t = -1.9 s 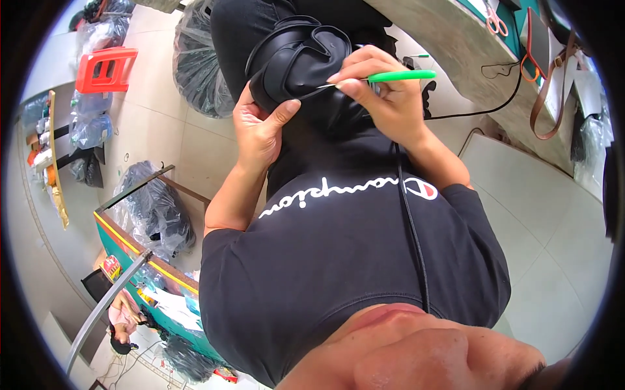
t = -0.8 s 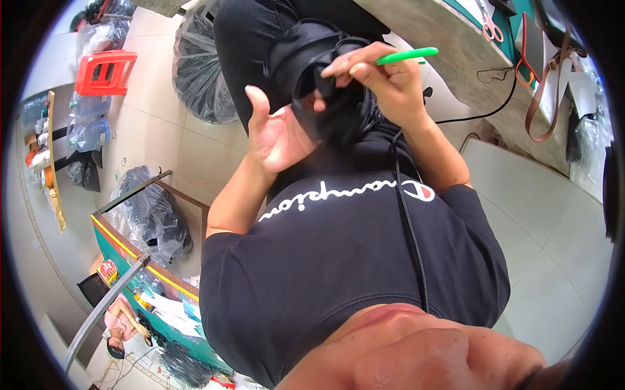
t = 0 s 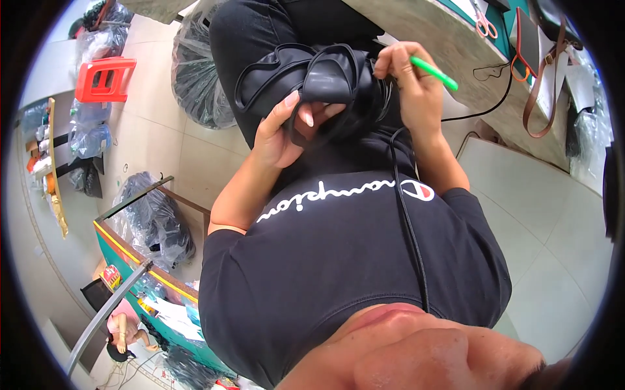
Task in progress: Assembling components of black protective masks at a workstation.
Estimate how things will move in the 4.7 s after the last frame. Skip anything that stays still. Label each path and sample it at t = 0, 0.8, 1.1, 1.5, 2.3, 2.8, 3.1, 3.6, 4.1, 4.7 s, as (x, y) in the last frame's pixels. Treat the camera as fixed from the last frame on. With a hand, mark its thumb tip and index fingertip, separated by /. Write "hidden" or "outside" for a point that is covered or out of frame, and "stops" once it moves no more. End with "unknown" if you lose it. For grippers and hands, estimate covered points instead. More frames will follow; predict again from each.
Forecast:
green-handled trimming knife: (425, 67) (376, 75) (388, 109) (383, 96) (394, 173) (472, 121) (415, 75) (382, 76) (411, 72) (380, 71)
black molded rubber mask piece: (314, 86) (301, 87) (296, 86) (297, 85) (300, 76) (293, 74) (295, 77) (298, 81) (311, 66) (312, 87)
left hand: (289, 92)/(306, 123) (290, 123)/(318, 93) (300, 124)/(312, 80) (305, 130)/(312, 84) (266, 85)/(296, 45) (263, 73)/(280, 47) (253, 78)/(277, 59) (228, 82)/(253, 67) (254, 110)/(283, 65) (299, 104)/(311, 81)
right hand: (392, 56)/(385, 58) (358, 73)/(372, 60) (353, 83)/(379, 90) (350, 66)/(382, 79) (341, 188)/(378, 165) (417, 100)/(459, 104) (387, 62)/(397, 46) (347, 71)/(372, 69) (369, 50)/(392, 62) (338, 83)/(338, 77)

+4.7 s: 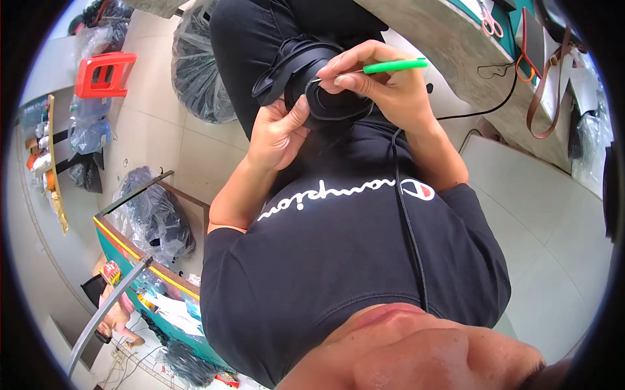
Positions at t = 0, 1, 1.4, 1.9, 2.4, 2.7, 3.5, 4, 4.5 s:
green-handled trimming knife: (383, 67) (448, 31) (522, 79) (463, 45) (355, 68) (350, 119) (440, 55) (403, 31) (349, 57)
black molded rubber mask piece: (312, 83) (308, 65) (273, 58) (297, 62) (294, 60) (293, 58) (268, 82) stops
left hand: (299, 100)/(312, 76) (260, 93)/(271, 71) (209, 98)/(210, 69) (258, 85)/(258, 62) (282, 95)/(274, 71) (277, 92)/(278, 71) (201, 95)/(208, 76) (215, 83)/(224, 66) (265, 86)/(238, 61)
right hand: (340, 79)/(340, 72) (438, 20)/(434, 16) (511, 44)/(509, 40) (433, 48)/(432, 42) (315, 84)/(313, 77) (314, 86)/(315, 75) (440, 61)/(441, 61) (379, 34)/(374, 39) (324, 50)/(330, 43)

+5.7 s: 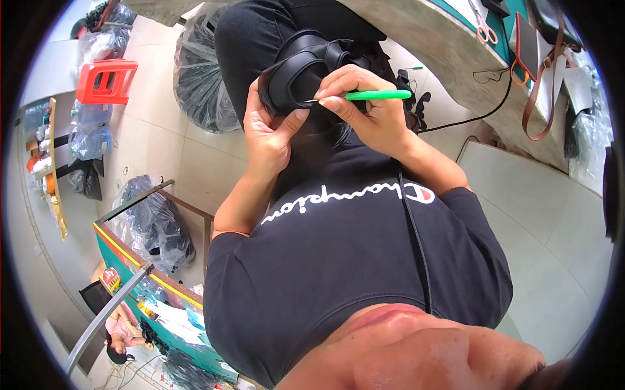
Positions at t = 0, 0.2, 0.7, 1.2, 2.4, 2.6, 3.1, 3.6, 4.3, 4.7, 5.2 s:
green-handled trimming knife: (366, 96) (353, 113) (367, 81) (364, 91) (388, 69) (405, 101) (348, 112) (366, 82) (372, 60) (393, 56) (378, 65)
black molded rubber mask piece: (301, 76) (297, 73) (300, 78) (299, 79) (320, 93) (326, 87) (318, 92) (302, 95) (282, 120) (337, 86) (295, 91)
left hand: (307, 108)/(281, 73) (302, 105)/(277, 71) (293, 102)/(282, 81) (293, 105)/(278, 89) (290, 93)/(318, 87) (291, 87)/(311, 80) (294, 90)/(317, 82) (276, 94)/(304, 85) (240, 90)/(302, 78) (294, 154)/(327, 84) (287, 93)/(291, 67)
right hand: (324, 103)/(329, 97) (319, 106)/(324, 100) (330, 90)/(329, 90) (328, 100)/(328, 97) (353, 70)/(350, 72) (367, 79)/(362, 74) (323, 99)/(320, 85) (333, 72)/(331, 75) (346, 40)/(339, 48) (377, 31)/(360, 31) (351, 35)/(343, 36)

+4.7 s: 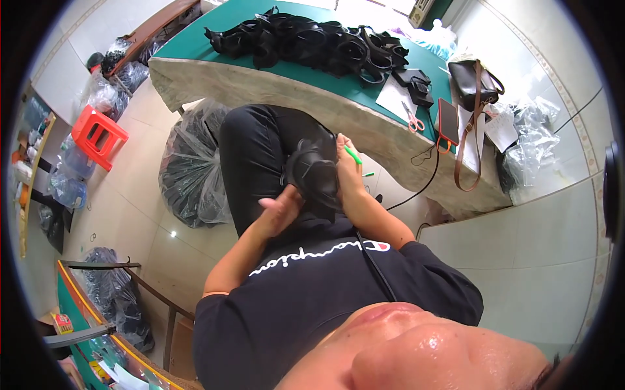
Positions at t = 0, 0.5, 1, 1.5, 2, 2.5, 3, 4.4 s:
green-handled trimming knife: (351, 153) (342, 156) (329, 165) (321, 172) (314, 181) (346, 175) (333, 183) (337, 169)
black molded rubber mask piece: (314, 175) (286, 177) (266, 173) (270, 181) (272, 176) (261, 174) (269, 173) (276, 177)
left hand: (285, 220)/(306, 176) (279, 179)/(282, 162) (239, 202)/(271, 158) (296, 210)/(291, 169) (281, 178)/(280, 168) (271, 190)/(285, 161) (299, 194)/(290, 183) (275, 198)/(261, 144)
right hand: (341, 136)/(329, 137) (326, 137)/(322, 138) (303, 163)/(321, 158) (302, 178)/(310, 165) (293, 180)/(310, 175) (316, 161)/(335, 170) (304, 184)/(328, 178) (311, 167)/(328, 164)

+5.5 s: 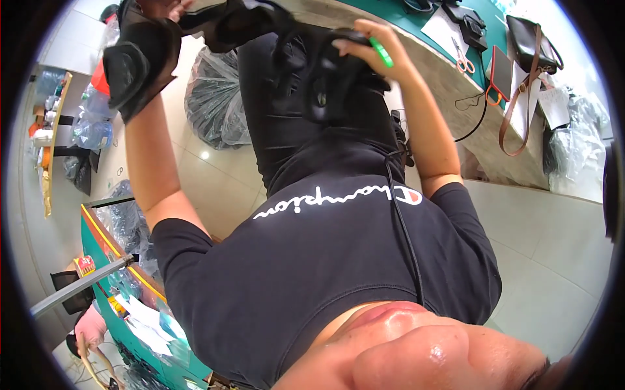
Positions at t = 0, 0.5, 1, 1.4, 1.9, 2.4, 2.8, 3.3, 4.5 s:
green-handled trimming knife: (380, 51) (417, 64) (398, 28) (411, 87) (409, 102) (410, 102) (402, 134) (520, 43) (389, 85)
black molded rubber mask piece: (239, 29) (257, 11) (304, 60) (323, 79) (312, 93) (310, 100) (318, 101) (335, 106) (308, 98)
left hand: outside outside (245, 19)/(282, 14) (313, 99)/(328, 85) (338, 117)/(337, 94) (331, 125)/(332, 100) (346, 136)/(343, 103) (309, 173)/(314, 130) (310, 142)/(326, 84)
right hand: (342, 47)/(354, 44) (369, 56)/(406, 46) (350, 5)/outside (395, 55)/(364, 83) (368, 105)/(367, 100) (361, 116)/(366, 107) (376, 103)/(371, 101) (500, 22)/(497, 20) (359, 77)/(366, 67)

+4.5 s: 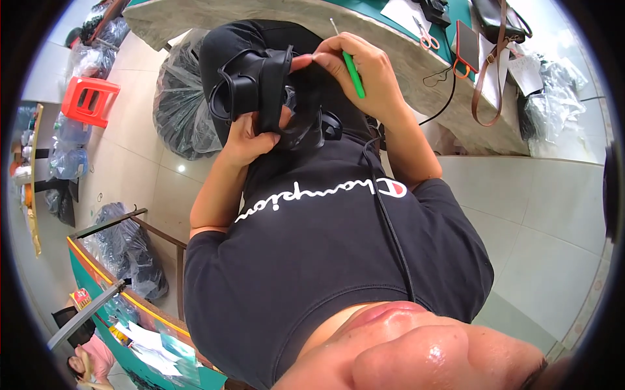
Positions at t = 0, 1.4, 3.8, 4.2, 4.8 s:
green-handled trimming knife: (351, 68) (444, 162) outside outside outside
black molded rubber mask piece: (269, 93) (252, 83) outside hidden hidden
left hand: (276, 137)/(285, 77) (243, 91)/(234, 43) outside outside outside
right hand: (319, 64)/(324, 53) (431, 126)/(436, 115) outside outside outside

